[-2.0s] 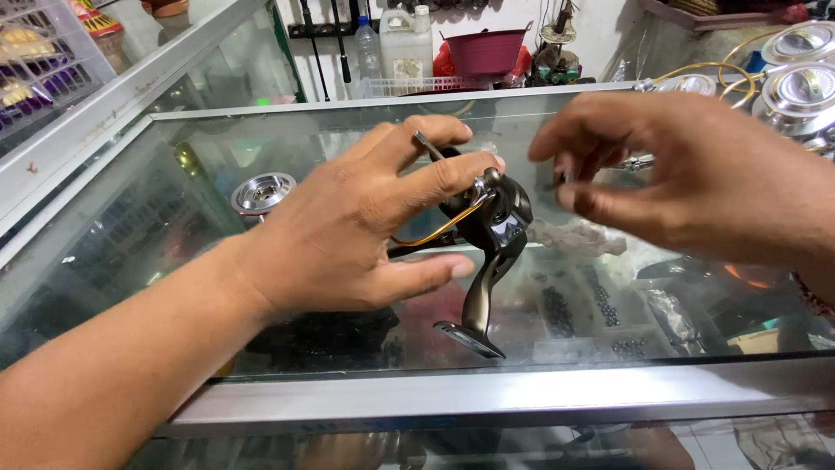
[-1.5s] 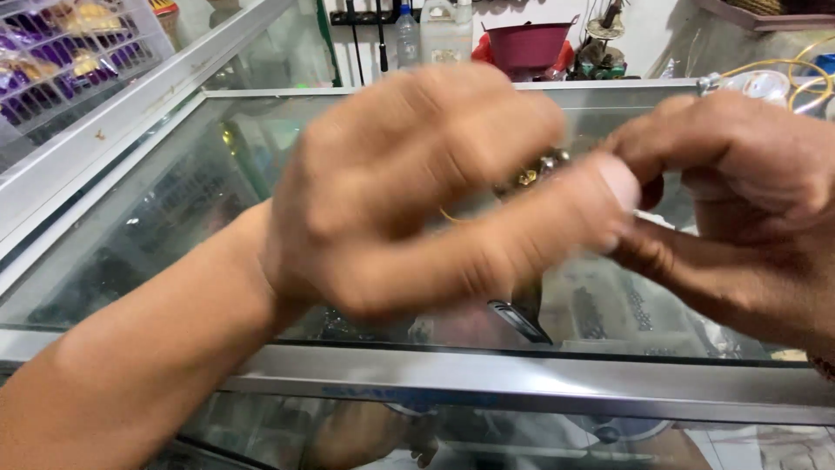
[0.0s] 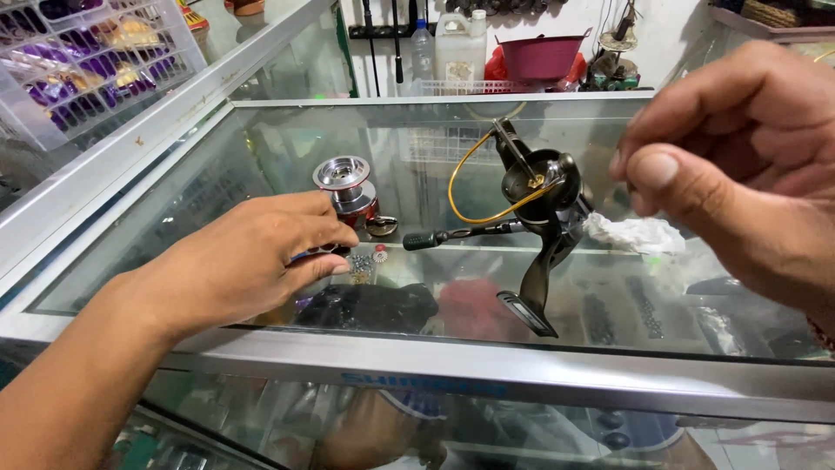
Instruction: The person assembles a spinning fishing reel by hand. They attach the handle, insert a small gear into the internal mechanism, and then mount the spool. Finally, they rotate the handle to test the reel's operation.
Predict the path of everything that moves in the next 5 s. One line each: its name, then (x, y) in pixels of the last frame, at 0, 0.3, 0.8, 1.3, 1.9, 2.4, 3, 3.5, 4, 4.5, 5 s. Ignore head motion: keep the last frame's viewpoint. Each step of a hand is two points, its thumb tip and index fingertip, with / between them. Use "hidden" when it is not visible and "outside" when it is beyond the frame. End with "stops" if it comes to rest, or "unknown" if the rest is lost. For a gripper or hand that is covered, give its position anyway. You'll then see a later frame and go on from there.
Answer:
dark spinning reel body with gold bail: (548, 198) (548, 198) (548, 194) (586, 158) (695, 81) (623, 163) (539, 206) (521, 208) (533, 219) (516, 214) (515, 210)
reel crank handle with dark knob: (457, 235) (457, 235) (468, 231) (512, 213) (472, 205) (425, 241) stops
crumpled white tissue: (635, 235) (635, 235) (635, 235) (635, 235) (635, 235) (635, 235) (635, 235) (635, 235) (635, 235) (646, 177) (662, 91)
left hand: (342, 265)/(355, 244) (343, 272)/(362, 246) (443, 282)/(424, 242) (480, 216)/(463, 218) (435, 207)/(417, 212) (497, 211)/(478, 163) (526, 260)/(566, 130) (521, 248)/(531, 188) (526, 272)/(535, 174) (516, 245)/(523, 141) (519, 237)/(522, 121)
right hand: (633, 159)/(645, 134) (601, 162)/(598, 134) (515, 237)/(516, 162) (553, 205)/(548, 132) (647, 116)/(652, 30) (603, 195)/(593, 99) (541, 250)/(533, 167) (578, 249)/(583, 199) (636, 115)/(597, 94) (631, 259)/(569, 235) (663, 78)/(662, 72)

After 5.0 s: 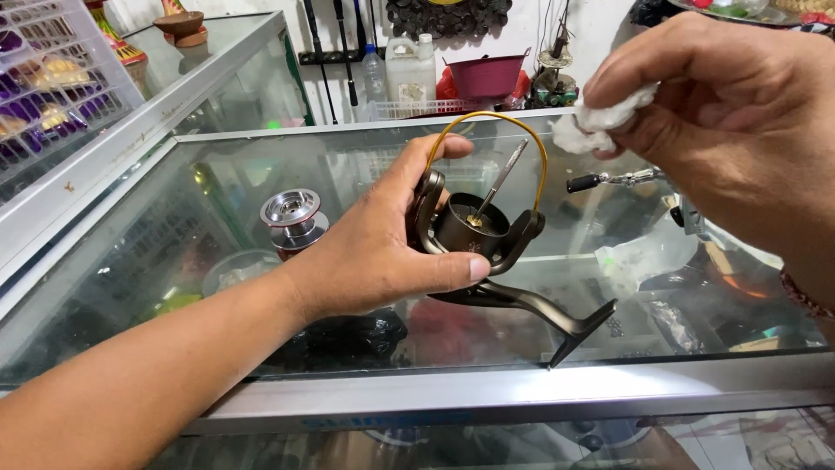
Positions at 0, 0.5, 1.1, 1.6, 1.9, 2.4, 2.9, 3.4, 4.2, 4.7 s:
dark spinning reel body with gold bail: (475, 238) (462, 238) (477, 236) (460, 209) (432, 178) (446, 188) (472, 216) (453, 198) (481, 230) (512, 249)
crumpled white tissue: (598, 121) hidden hidden hidden hidden (576, 254) stops
left hand: (480, 267)/(473, 150) (482, 270)/(484, 168) (480, 269)/(476, 177) (471, 241)/(443, 157) (442, 184)/(400, 109) (458, 211)/(417, 83) (476, 257)/(443, 83) (467, 241)/(434, 103) (468, 288)/(476, 159) (467, 298)/(486, 195)
right hand: (597, 106)/(596, 102) (503, 202)/(487, 217) (507, 154)/(519, 175) (611, 80)/(613, 90) (581, 233)/(562, 241) (556, 179)/(541, 160) (597, 89)/(532, 113) (644, 111)/(551, 104) (605, 404)/(553, 325) (614, 380)/(585, 327)

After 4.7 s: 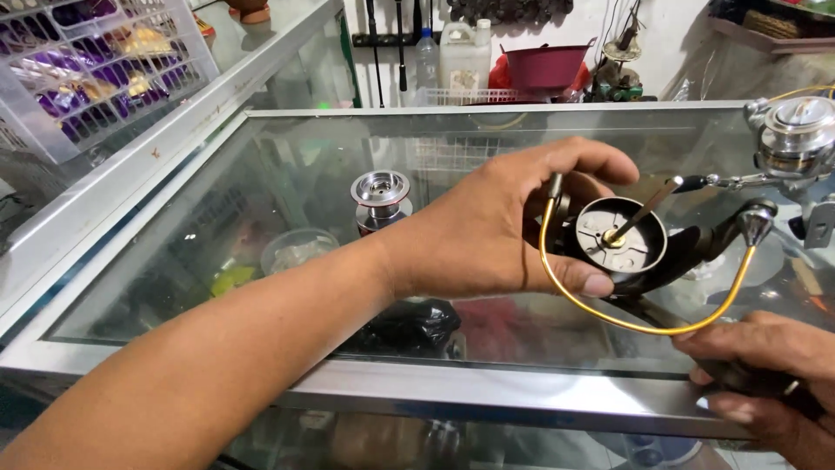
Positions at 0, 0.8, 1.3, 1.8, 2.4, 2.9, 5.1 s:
dark spinning reel body with gold bail: (624, 248) (619, 238) (648, 243) (682, 229) (690, 238) (695, 251) (640, 239)
reel crank handle with dark knob: hidden (497, 234) (496, 256) (475, 328) (517, 337) (526, 325) (561, 319)
left hand: (603, 297)/(629, 187) (491, 201)/(535, 198) (514, 206)/(517, 223) (552, 291)/(558, 249) (588, 279)/(589, 259) (589, 273)/(582, 261) (346, 381)/(344, 370)
right hand: (717, 397)/(684, 338) (706, 369)/(691, 321) (748, 352)/(727, 324) (797, 326)/(778, 304) (795, 332)/(802, 332) (771, 350)/(772, 347) (707, 366)/(711, 377)

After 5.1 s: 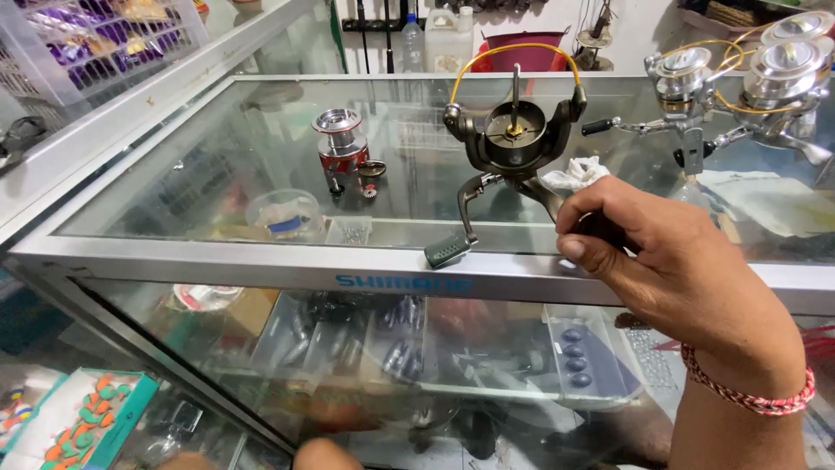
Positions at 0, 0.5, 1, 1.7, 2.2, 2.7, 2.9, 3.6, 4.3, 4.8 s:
dark spinning reel body with gold bail: (517, 141) (508, 145) (504, 142) (502, 149) (501, 148) (499, 146) (500, 136) (499, 115) (502, 132) (507, 140)
reel crank handle with dark knob: (465, 211) (461, 213) (461, 213) (455, 214) (456, 216) (447, 211) (446, 197) (447, 170) (455, 165) (455, 168)
small black handle screw cap: (335, 189) (335, 189) (335, 189) (311, 191) (299, 192) (363, 153) (444, 130) (600, 34) hidden hidden
right hand: (571, 243)/(573, 250) (557, 249)/(558, 250) (560, 248)/(565, 238) (567, 245)/(569, 231) (575, 244)/(571, 221) (564, 247)/(559, 236) (557, 240)/(552, 227) (581, 66)/(599, 21) (538, 159)/(546, 155) (542, 156)/(549, 157)

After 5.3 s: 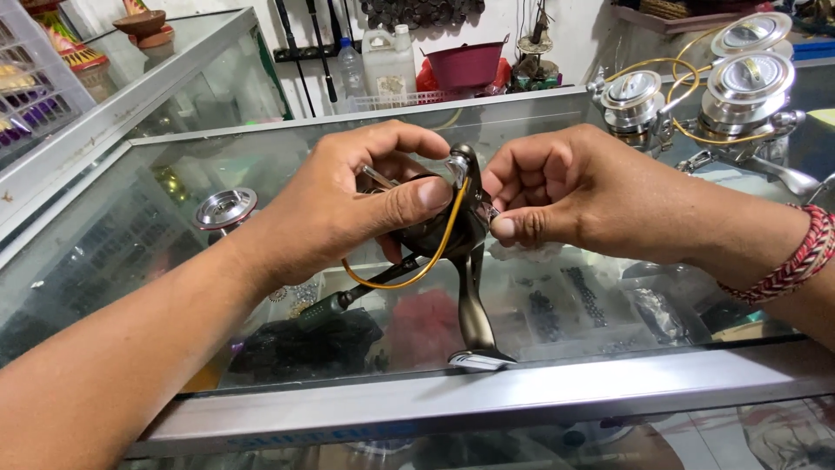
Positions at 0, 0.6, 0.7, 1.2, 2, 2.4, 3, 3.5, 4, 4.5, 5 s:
reel crank handle with dark knob: (359, 290) (365, 285) (357, 287) (349, 293) (339, 300) stops
left hand: (442, 189)/(448, 161) (446, 190)/(450, 178) (448, 189)/(454, 181) (447, 192)/(451, 192) stops
right hand: (488, 231)/(486, 220) (481, 241)/(498, 231) (482, 243)/(488, 234) (489, 238)/(474, 225) (491, 265)/(486, 233) (483, 234)/(490, 235) (482, 247)/(462, 225) (489, 253)/(473, 227) (532, 242)/(502, 242) (538, 233)/(484, 233) (530, 226)/(497, 215)

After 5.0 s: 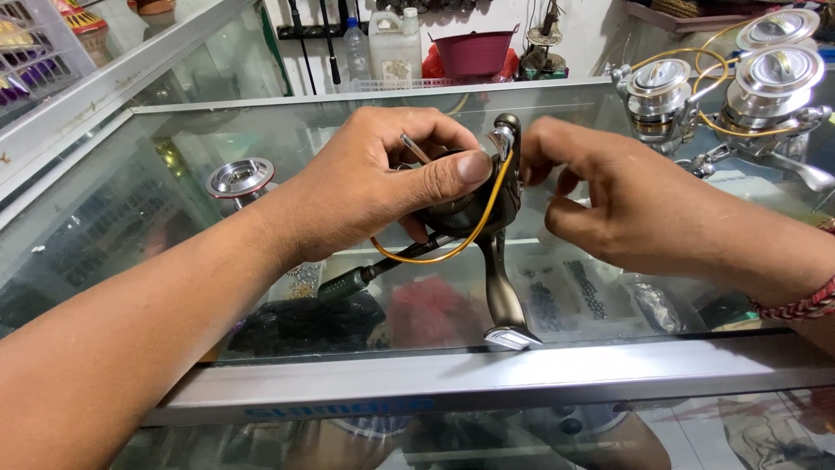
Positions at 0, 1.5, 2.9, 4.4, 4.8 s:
right hand: (555, 210)/(523, 198) (547, 219)/(521, 223) (550, 222)/(512, 211) (510, 226)/(498, 212) (510, 221)/(491, 206)

